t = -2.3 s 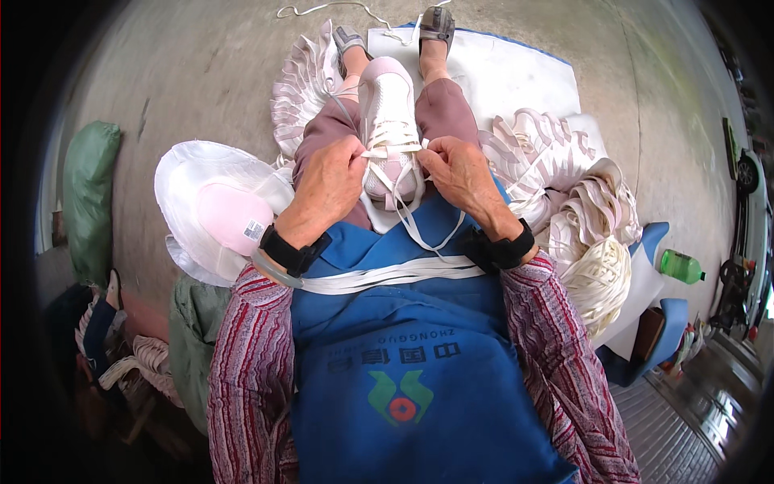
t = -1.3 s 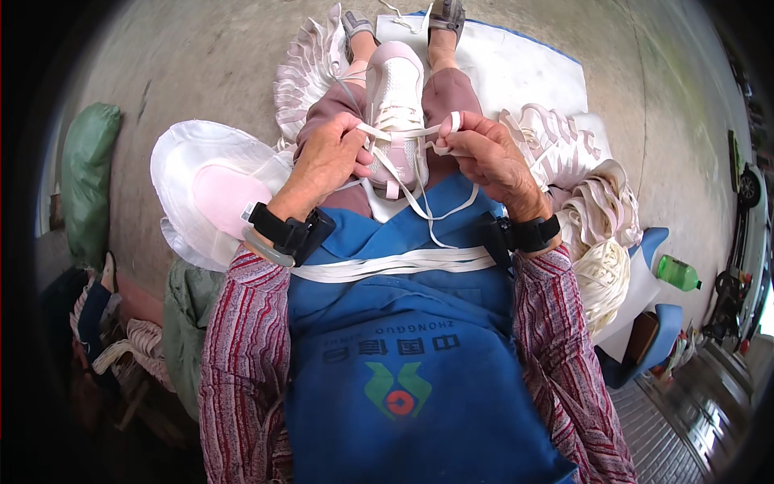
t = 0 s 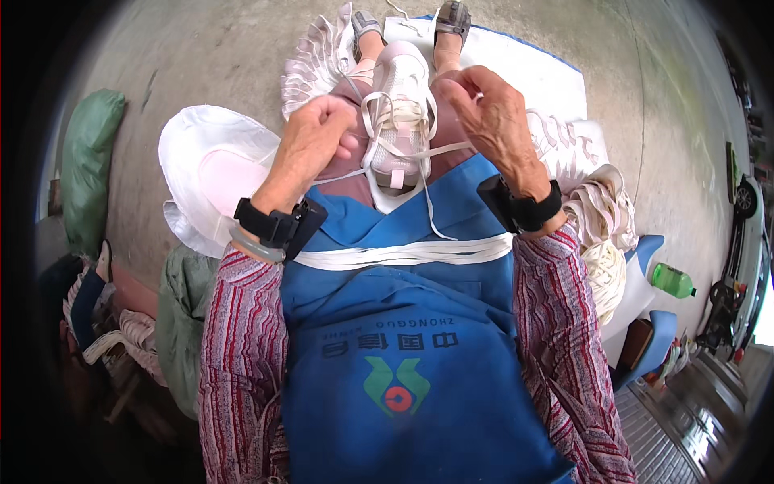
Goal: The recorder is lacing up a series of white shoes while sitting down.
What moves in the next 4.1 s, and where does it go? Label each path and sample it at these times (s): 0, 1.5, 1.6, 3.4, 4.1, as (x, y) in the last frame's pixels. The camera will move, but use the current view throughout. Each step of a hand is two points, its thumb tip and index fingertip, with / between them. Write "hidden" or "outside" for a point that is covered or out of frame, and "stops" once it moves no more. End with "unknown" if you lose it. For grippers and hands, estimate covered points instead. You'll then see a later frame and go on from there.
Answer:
left hand: (357, 114)/(357, 117) (390, 135)/(381, 144) (392, 135)/(381, 144) (389, 200)/(384, 203) (378, 209)/(375, 213)
right hand: (442, 91)/(451, 91) (421, 192)/(426, 201) (419, 194)/(425, 203) (417, 129)/(416, 105) (412, 104)/(407, 101)

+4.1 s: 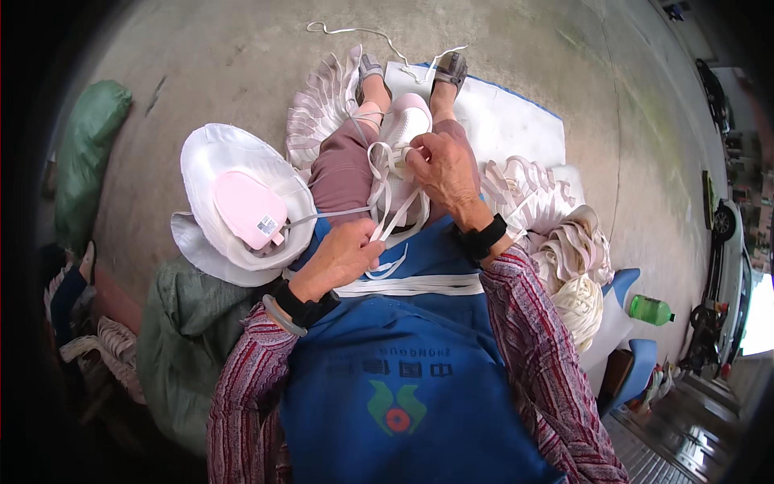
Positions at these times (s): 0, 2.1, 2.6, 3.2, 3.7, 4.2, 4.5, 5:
white shoelace: (392, 173) (395, 188) (403, 194) (404, 186) (406, 186) (403, 191) (401, 191) (396, 183)
left hand: (381, 244)/(376, 247) (349, 250)/(365, 258) (369, 258)/(381, 265) (360, 248)/(374, 262) (374, 239)/(385, 248) (394, 250)/(402, 258) (383, 240)/(389, 246) (385, 253)/(396, 269)
right hand: (417, 151)/(412, 148) (677, 461)/(676, 480) (392, 273)/(373, 254) (410, 320)/(401, 310) (392, 350)/(387, 345) (392, 343)/(383, 337) (419, 227)/(427, 204) (425, 187)/(434, 179)

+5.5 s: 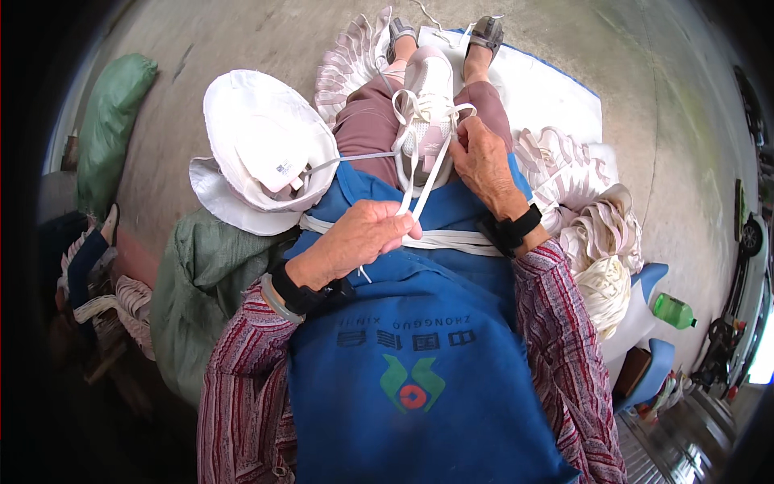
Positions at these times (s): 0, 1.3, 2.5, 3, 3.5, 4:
white shoelace: (424, 127) (423, 121) (407, 129) (422, 115) (432, 117) (435, 119)
left hand: (412, 216)/(414, 237) (399, 215)/(402, 221) (389, 224)/(382, 215) (406, 229)/(398, 239) (392, 210)/(396, 232) (417, 226)/(407, 227)
right hand: (454, 140)/(464, 135) (465, 122)/(465, 113) (418, 105)/(429, 102) (452, 96)/(455, 98) (423, 216)/(419, 214) (413, 221)/(398, 192)

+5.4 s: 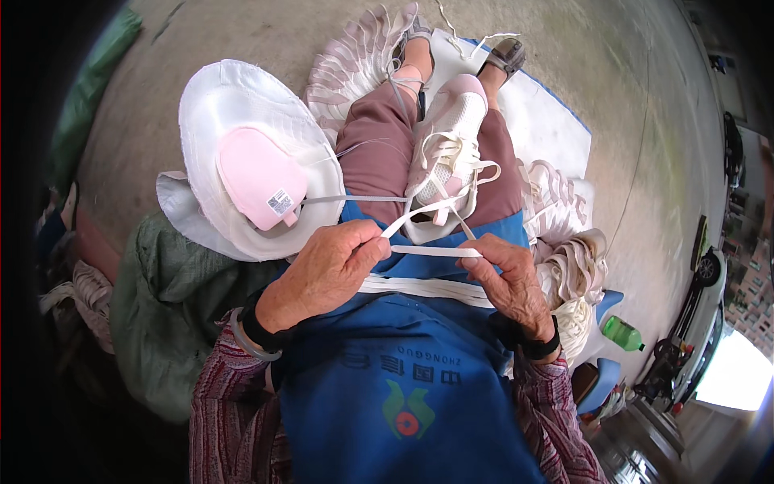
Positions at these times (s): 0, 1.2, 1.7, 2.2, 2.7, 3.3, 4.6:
white and pink shoe upper: (447, 157) (445, 157) (443, 156) (439, 157) (433, 154) stops
white shoelace: (445, 173) (456, 180) (455, 175) (458, 170) (458, 160) (446, 157) (447, 157)
left hand: (386, 244)/(378, 253) (336, 211)/(316, 219) (347, 134)/(345, 163) (391, 139)/(400, 136) (446, 180)/(444, 183) (455, 193)/(448, 190) (454, 198)/(449, 192)
right hand: (466, 260)/(461, 252) (527, 229)/(505, 225) (492, 236)/(492, 235) (533, 192)/(524, 185) (540, 188)/(528, 175) (488, 201)/(488, 200) (479, 205)/(480, 199)

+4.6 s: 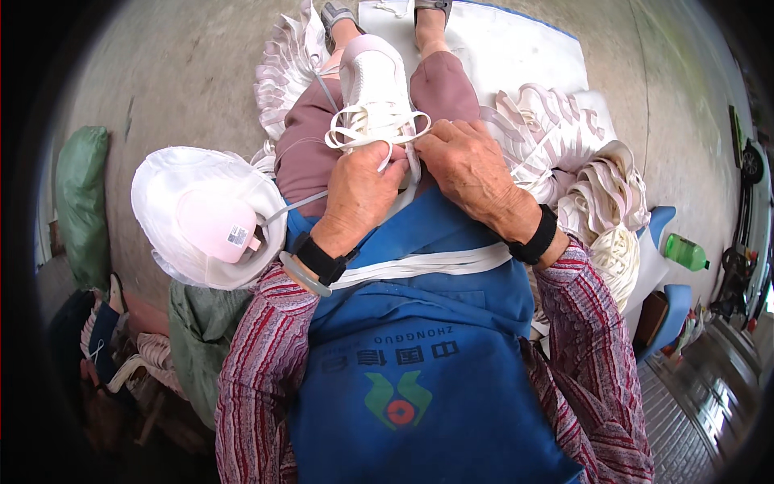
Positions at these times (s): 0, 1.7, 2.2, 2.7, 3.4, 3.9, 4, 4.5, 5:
left hand: (403, 163)/(399, 159) (337, 147)/(345, 163) (318, 145)/(327, 155) (319, 146)/(326, 149) (331, 148)/(336, 147) (335, 156)/(341, 153) (336, 157)/(339, 152) (343, 154)/(338, 150) (343, 153)/(338, 150)
right hand: (431, 160)/(429, 153) (398, 97)/(400, 90) (399, 150)/(395, 139) (350, 176)/(371, 167) (361, 170)/(378, 170) (360, 172)/(379, 168) stops

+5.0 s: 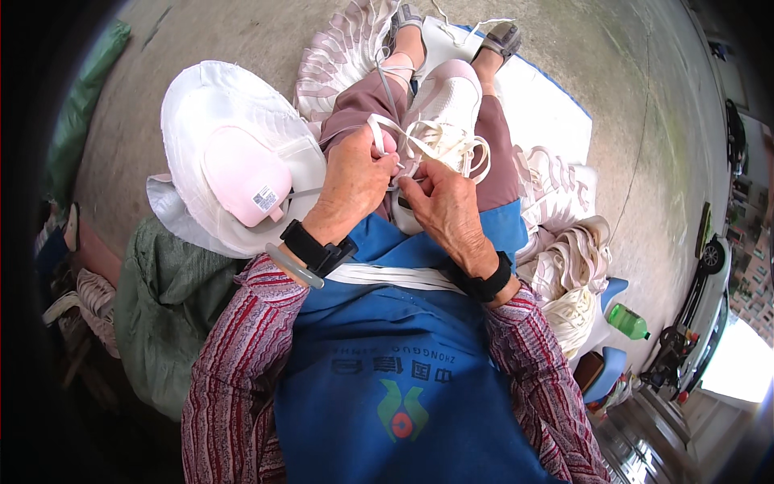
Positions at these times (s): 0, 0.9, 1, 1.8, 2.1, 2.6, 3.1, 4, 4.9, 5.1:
white and pink shoe upper: (439, 143) (439, 142) (437, 142) (437, 143) (442, 144) (435, 148) (440, 142) (438, 156) (309, 128) (282, 143)
white shoelace: (438, 142) (439, 141) (437, 142) (437, 143) (444, 146) (436, 140) (441, 139) (409, 143) hidden hidden
stack of white shoe uppers: (239, 160) (239, 160) (239, 160) (239, 160) (239, 160) (239, 160) (239, 160) (238, 163) (231, 178) (223, 181)
left hand: (395, 156)/(390, 152) (400, 160)/(397, 149) (399, 156)/(393, 146) (401, 158)/(396, 146) (413, 136)/(407, 124) (408, 126)/(402, 117) (383, 190)/(376, 191) (198, 203)/(185, 190) (270, 222)/(247, 176) (261, 225)/(248, 183)
right hand: (404, 181)/(419, 183) (416, 179)/(412, 172) (413, 182)/(410, 178) (413, 180)/(411, 174) (425, 184)/(429, 186) (478, 116)/(482, 124) (500, 168)/(506, 159) (458, 179)/(445, 166) (330, 181)/(316, 148) (305, 186)/(287, 151)

